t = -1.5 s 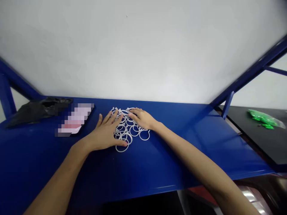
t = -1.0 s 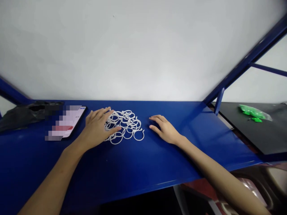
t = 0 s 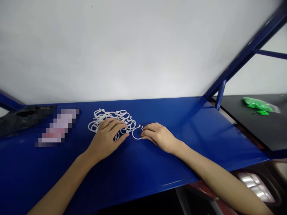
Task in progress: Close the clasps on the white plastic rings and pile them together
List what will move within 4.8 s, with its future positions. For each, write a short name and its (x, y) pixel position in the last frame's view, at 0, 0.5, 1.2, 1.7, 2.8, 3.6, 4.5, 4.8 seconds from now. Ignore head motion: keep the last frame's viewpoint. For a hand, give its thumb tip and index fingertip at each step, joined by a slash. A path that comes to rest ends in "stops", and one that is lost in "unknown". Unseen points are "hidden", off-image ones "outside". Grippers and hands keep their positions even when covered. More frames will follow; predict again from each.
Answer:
white plastic clasp ring: (138, 133) (145, 127) (144, 136) (165, 118) stops
white plastic clasp ring: hidden hidden hidden (131, 125) (143, 129) (163, 118) (162, 121) (162, 121)
left hand: (128, 132)/(128, 128) (140, 128)/(141, 130) (139, 132)/(142, 137) (129, 126)/(130, 124) (140, 128)/(141, 127) (135, 129)/(133, 127) (140, 128)/(141, 130) (139, 132)/(141, 138)
right hand: (143, 138)/(141, 137) (150, 129)/(147, 126) (149, 136)/(145, 139) (165, 115)/(163, 113) (148, 130)/(145, 128) (164, 115)/(162, 113) (146, 129)/(144, 128) (148, 136)/(144, 140)

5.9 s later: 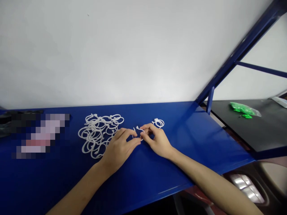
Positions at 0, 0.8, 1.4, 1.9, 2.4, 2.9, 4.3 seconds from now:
white plastic clasp ring: (139, 134) (137, 140) (159, 123) hidden hidden hidden hidden
white plastic clasp ring: hidden hidden hidden (131, 143) (135, 134) (135, 134) (163, 121)
left hand: (138, 140)/(141, 141) (131, 135)/(134, 140) (124, 133)/(125, 131) (133, 135)/(132, 132) (130, 130)/(131, 133) (132, 133)/(134, 131) (120, 131)/(120, 133)
right hand: (141, 133)/(140, 129) (139, 140)/(137, 141) (157, 119)/(156, 119) (137, 143)/(133, 135) (142, 137)/(136, 139) (140, 135)/(139, 130) (164, 116)/(164, 117)

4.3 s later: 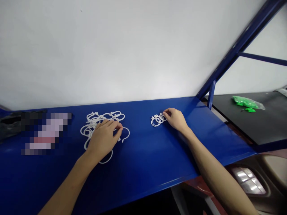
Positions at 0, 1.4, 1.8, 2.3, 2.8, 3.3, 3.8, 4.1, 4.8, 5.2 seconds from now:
white plastic clasp ring: (124, 134) (136, 136) (142, 130) (163, 117) hidden hidden hidden hidden hidden hidden
white plastic clasp ring: (106, 155) (106, 155) (105, 155) (105, 154) (129, 140) (136, 130) (135, 132) (158, 114) (167, 115) (164, 116)
white plastic clasp ring: hidden hidden hidden hidden (119, 117) (119, 117) (119, 117) (119, 117) (128, 120) (139, 129)
left hand: (121, 128)/(121, 130) (130, 131)/(134, 134) (129, 132)/(135, 129) (112, 146)/(115, 141) (130, 132)/(128, 136) (131, 129)/(134, 125) (133, 129)/(138, 126) (122, 125)/(123, 118) (126, 126)/(127, 125) (135, 135)/(139, 134)
right hand: (165, 112)/(164, 113) (140, 135)/(139, 137) (145, 126)/(142, 126) (162, 115)/(161, 115) (142, 138)/(136, 130) (142, 132)/(139, 126) (140, 135)/(138, 136) (161, 111)/(159, 110) (167, 111)/(167, 112) (143, 129)/(142, 126)

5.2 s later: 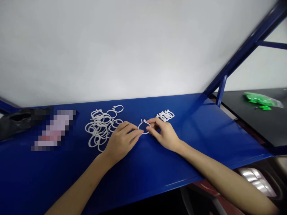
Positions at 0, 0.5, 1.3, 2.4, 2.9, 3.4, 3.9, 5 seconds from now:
white plastic clasp ring: (144, 127) (141, 136) (171, 110) (177, 113) (177, 113) hidden hidden hidden
white plastic clasp ring: (118, 109) (118, 109) (118, 109) (146, 128) (144, 133) (164, 115) (177, 112) hidden
left hand: (140, 133)/(144, 132) (136, 130)/(139, 134) (130, 124)/(128, 116) (141, 136)/(148, 135) (137, 127)/(139, 129) (128, 125)/(131, 121) (120, 125)/(123, 124) (139, 129)/(140, 130)
right hand: (148, 127)/(147, 124) (146, 137)/(142, 138) (171, 108)/(169, 108) (148, 127)/(147, 124) (146, 133)/(145, 135) (163, 111)/(162, 111) (173, 110)/(173, 109) (145, 132)/(142, 130)

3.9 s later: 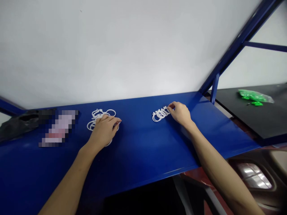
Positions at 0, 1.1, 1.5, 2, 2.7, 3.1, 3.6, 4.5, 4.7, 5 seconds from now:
white plastic clasp ring: hidden (139, 128) (139, 130) (167, 110) hidden hidden hidden hidden hidden hidden
white plastic clasp ring: hidden (114, 126) (114, 126) (114, 126) (120, 127) (137, 129) (137, 131) (156, 116) (160, 109) (161, 109)
white plastic clasp ring: (111, 113) (111, 113) (111, 113) (111, 113) (111, 113) (111, 113) (111, 113) (114, 116) (122, 114) (126, 117)
left hand: (118, 123)/(122, 122) (136, 125)/(137, 127) (136, 128)/(137, 132) (113, 125)/(119, 120) (118, 122)/(120, 119) (134, 126)/(136, 120) (136, 128)/(139, 129) (117, 119)/(116, 119) (122, 120)/(123, 120) (128, 123)/(126, 122)
right hand: (169, 107)/(169, 107) (141, 128)/(139, 126) (142, 131)/(137, 132) (166, 108)/(165, 108) (147, 121)/(145, 119) (140, 129)/(139, 127) (142, 131)/(141, 135) (155, 113)/(155, 115) (163, 106)/(162, 107) (165, 105)/(163, 106)

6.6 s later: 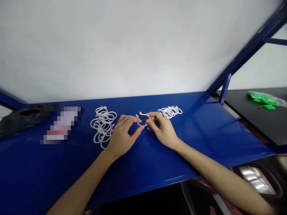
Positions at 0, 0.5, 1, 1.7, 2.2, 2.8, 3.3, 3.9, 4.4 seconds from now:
white plastic clasp ring: (143, 119) (141, 129) (157, 113) (158, 115) stops
white plastic clasp ring: hidden hidden hidden (115, 116) (133, 120) (139, 125) (152, 120) (169, 107) (169, 109)
white plastic clasp ring: hidden hidden hidden hidden hidden hidden hidden (123, 123) (129, 122)
left hand: (140, 125)/(139, 123) (139, 124)/(139, 125) (125, 118)/(125, 112) (118, 120)/(116, 119) (130, 123)/(131, 124) (138, 121)/(135, 121) (136, 124)/(136, 121) (121, 126)/(121, 125) (126, 125)/(127, 126)
right hand: (147, 121)/(145, 116) (147, 129)/(144, 131) (157, 109)/(155, 109) (157, 107)/(155, 109) (140, 125)/(138, 120) (143, 125)/(140, 122) (154, 114)/(149, 115) (170, 104)/(168, 105) (170, 97)/(169, 96)

